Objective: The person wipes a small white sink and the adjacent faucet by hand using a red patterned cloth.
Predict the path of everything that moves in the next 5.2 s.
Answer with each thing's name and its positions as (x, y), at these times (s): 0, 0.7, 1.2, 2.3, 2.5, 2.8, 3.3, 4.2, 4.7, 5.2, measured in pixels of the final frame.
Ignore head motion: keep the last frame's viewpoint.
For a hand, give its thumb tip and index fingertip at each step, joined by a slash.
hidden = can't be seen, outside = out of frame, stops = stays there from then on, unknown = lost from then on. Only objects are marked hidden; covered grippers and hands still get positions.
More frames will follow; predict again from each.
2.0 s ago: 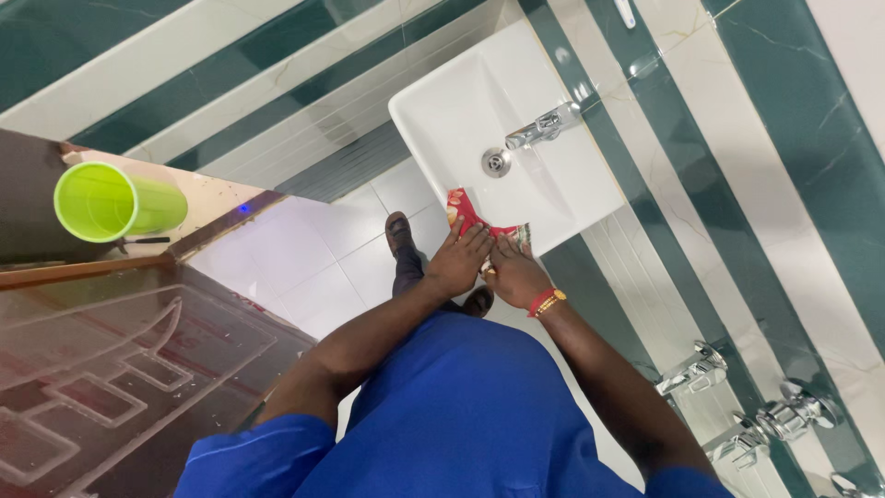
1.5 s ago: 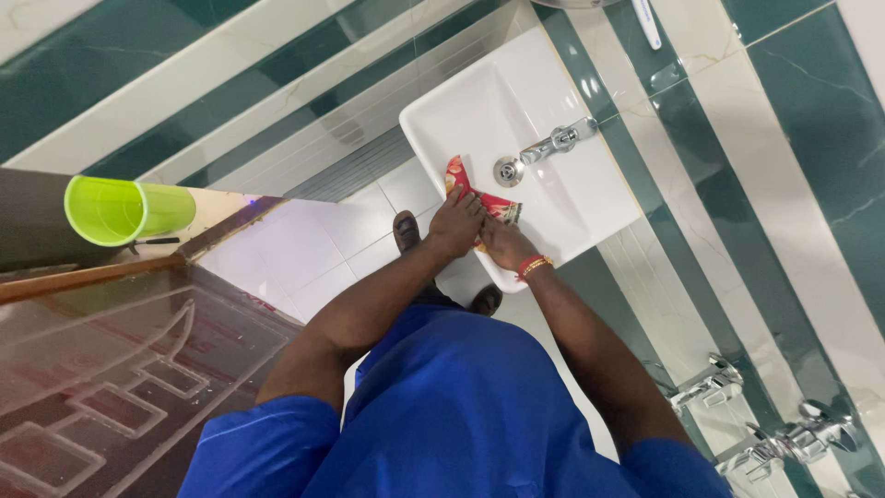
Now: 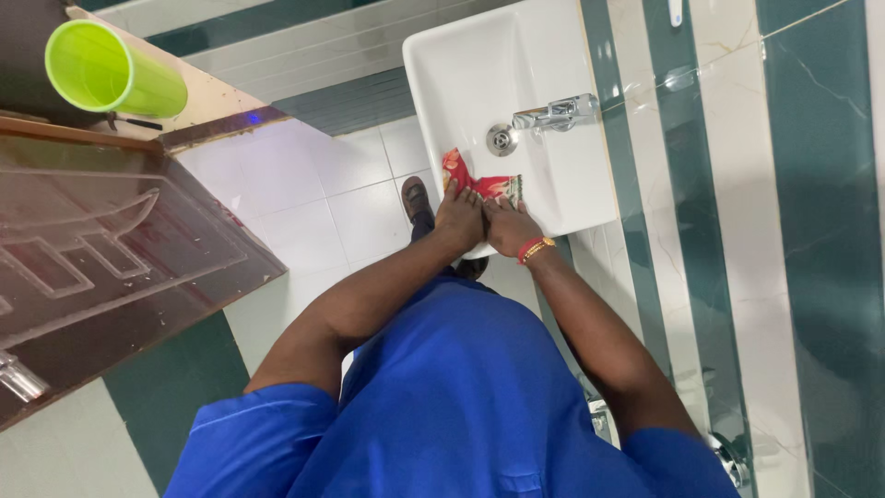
red floral patterned cloth: (478, 185) (493, 98) (478, 185) (480, 100) (475, 105) (471, 165) (450, 187) (457, 120) (466, 178) (479, 157)
left hand: (482, 229)/(478, 197) (496, 149)/(498, 112) (483, 222)/(476, 203) (482, 146)/(490, 112) (480, 151)/(479, 120) (475, 207)/(471, 181) (451, 222)/(451, 198) (456, 161)/(465, 140) (444, 211)/(469, 183) (456, 188)/(489, 166)
right hand: (488, 233)/(485, 202) (500, 153)/(501, 118) (496, 227)/(485, 207) (492, 148)/(496, 112) (488, 156)/(489, 122) (484, 215)/(481, 189) (453, 231)/(453, 211) (468, 182)/(468, 154) (481, 232)/(475, 216) (469, 197)/(489, 168)

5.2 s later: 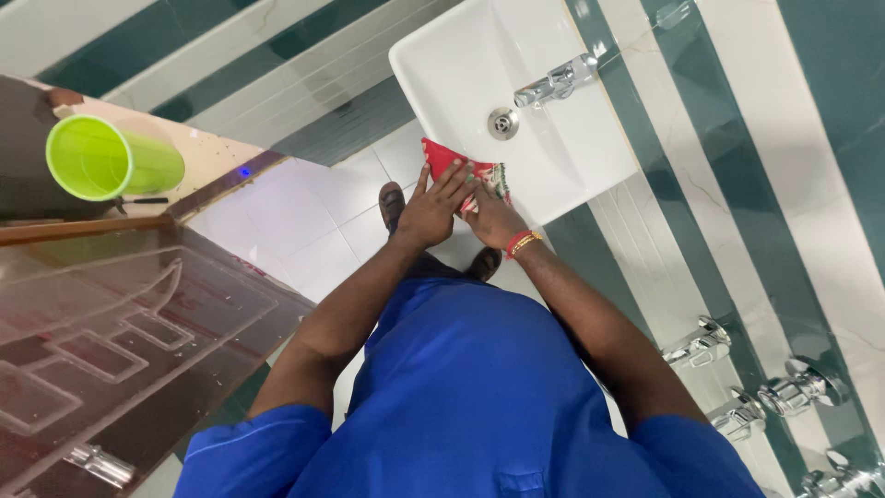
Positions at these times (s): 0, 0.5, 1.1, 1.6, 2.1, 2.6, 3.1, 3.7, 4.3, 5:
red floral patterned cloth: (463, 172) (467, 124) (494, 218) (502, 215) (490, 152) (497, 211) (507, 235) (478, 144) (508, 226) (500, 190)
left hand: (449, 208)/(475, 179) (450, 159)/(475, 129) (462, 252)/(494, 220) (490, 242)/(504, 216) (471, 173)/(487, 154) (472, 234)/(495, 213) (487, 259)/(507, 238) (452, 165)/(473, 147) (487, 247)/(503, 223) (478, 216)/(496, 188)
right hand: (465, 212)/(477, 177) (462, 165)/(477, 129) (500, 263)/(501, 220) (486, 253)/(506, 224) (469, 197)/(492, 159) (481, 255)/(497, 217) (487, 280)/(507, 244) (459, 192)/(478, 151) (487, 272)/(510, 231) (477, 241)/(503, 191)

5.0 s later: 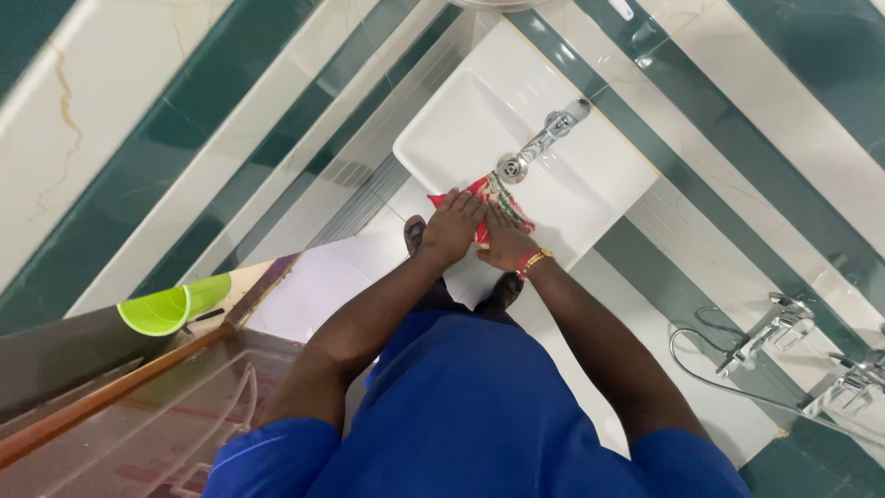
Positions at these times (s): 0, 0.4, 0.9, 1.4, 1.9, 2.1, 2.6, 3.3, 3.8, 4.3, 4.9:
red floral patterned cloth: (485, 203) (463, 172) (503, 238) (507, 238) (470, 170) (470, 174) (517, 247) (506, 223) (496, 189) (497, 227) (484, 214)
left hand: (471, 232)/(481, 202) (444, 210)/(457, 178) (482, 274)/(498, 243) (486, 270)/(503, 247) (445, 202)/(465, 174) (451, 206)/(467, 178) (493, 294)/(512, 254) (516, 249)/(502, 223) (486, 199)/(486, 187) (497, 239)/(492, 224) (479, 229)/(474, 202)
right hand: (476, 256)/(490, 205) (450, 229)/(464, 179) (499, 288)/(507, 248) (498, 298)/(510, 250) (457, 225)/(471, 175) (460, 229)/(473, 180) (514, 290)/(519, 255) (515, 292)/(501, 243) (489, 258)/(494, 197) (508, 260)/(507, 242) (490, 244)/(486, 217)

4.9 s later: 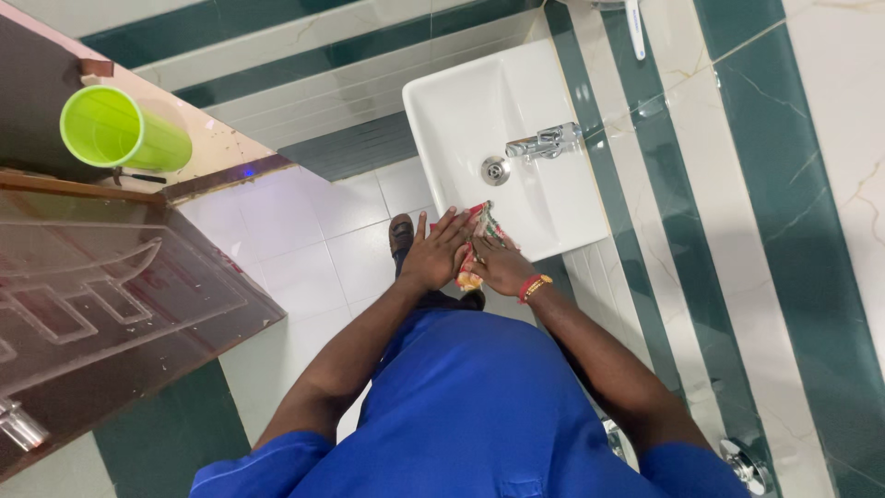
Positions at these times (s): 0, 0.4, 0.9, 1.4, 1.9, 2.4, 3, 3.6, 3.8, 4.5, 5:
red floral patterned cloth: (476, 235) (470, 176) (470, 186) (470, 228) (469, 185) (464, 189) (466, 253) (449, 181) (452, 142) (474, 222) (491, 256)
left hand: (467, 249)/(473, 221) (460, 187)/(467, 162) (459, 205)/(467, 179) (460, 252)/(467, 220) (462, 203)/(465, 181) (457, 194)/(466, 173) (466, 294)/(464, 259) (435, 210)/(455, 180) (433, 175)/(454, 146) (462, 257)/(476, 225) (490, 312)/(487, 258)
right hand: (469, 265)/(475, 236) (449, 212)/(466, 179) (447, 230)/(466, 190) (459, 274)/(469, 236) (444, 228)/(465, 194) (440, 231)/(463, 194) (474, 296)/(481, 259) (438, 214)/(465, 176) (436, 181)/(460, 151) (459, 264)/(477, 230) (505, 282)/(501, 254)

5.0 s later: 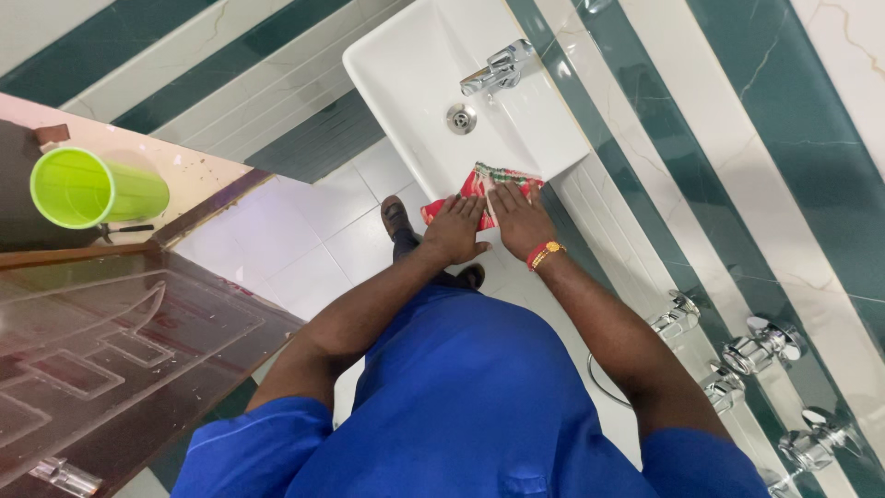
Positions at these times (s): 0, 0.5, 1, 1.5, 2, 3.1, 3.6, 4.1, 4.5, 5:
red floral patterned cloth: (484, 192) (475, 160) (455, 101) (463, 174) (451, 183) (444, 42) (444, 97) (467, 174) (479, 201) (478, 176)
left hand: (492, 248)/(480, 196) (480, 191)/(475, 160) (463, 150)/(457, 101) (477, 208)/(462, 178) (463, 221)/(447, 188) (426, 89)/(425, 37) (427, 131)/(433, 86) (448, 154)/(444, 154) (463, 188)/(463, 170) (452, 182)/(429, 139)
right hand: (501, 215)/(493, 188) (487, 191)/(485, 171) (469, 148)/(467, 110) (478, 209)/(475, 190) (466, 210)/(458, 188) (450, 100)/(453, 50) (445, 134)/(447, 115) (477, 175)/(487, 160) (503, 196)/(506, 175) (507, 185)/(516, 157)

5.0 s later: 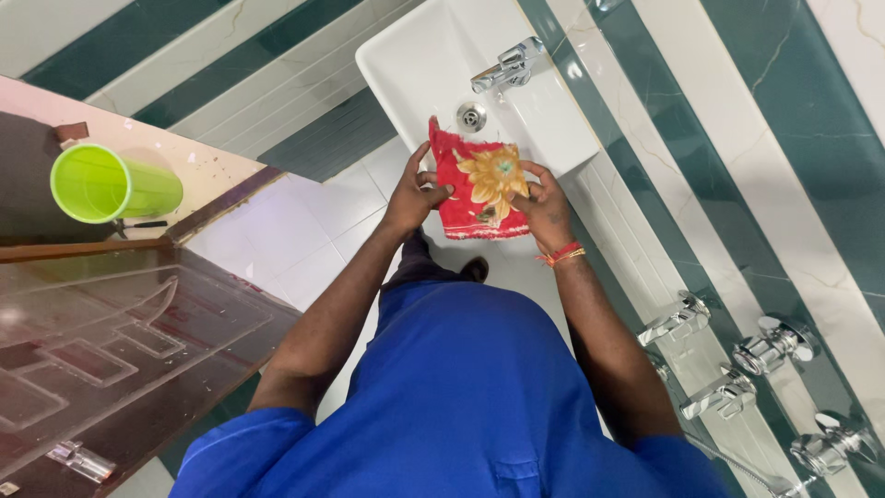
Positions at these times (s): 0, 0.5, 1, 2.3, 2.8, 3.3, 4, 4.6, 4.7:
red floral patterned cloth: (478, 184) (455, 182) (435, 89) (445, 138) (442, 87) (482, 193) (478, 149) (476, 165) (490, 190)
left hand: (451, 190)/(428, 146) (455, 216)/(465, 170) (421, 121)/(433, 92) (430, 188)/(455, 151) (430, 138)/(450, 105) (454, 245)/(489, 206) (459, 192)/(494, 163) (454, 216)/(492, 185) (464, 242)/(499, 210)
right hand: (508, 193)/(518, 163) (458, 217)/(463, 186) (419, 141)/(439, 105) (442, 185)/(459, 153) (437, 143)/(454, 112) (479, 233)/(493, 206) (476, 192)/(492, 167) (480, 210)/(492, 184) (492, 233)/(506, 206)

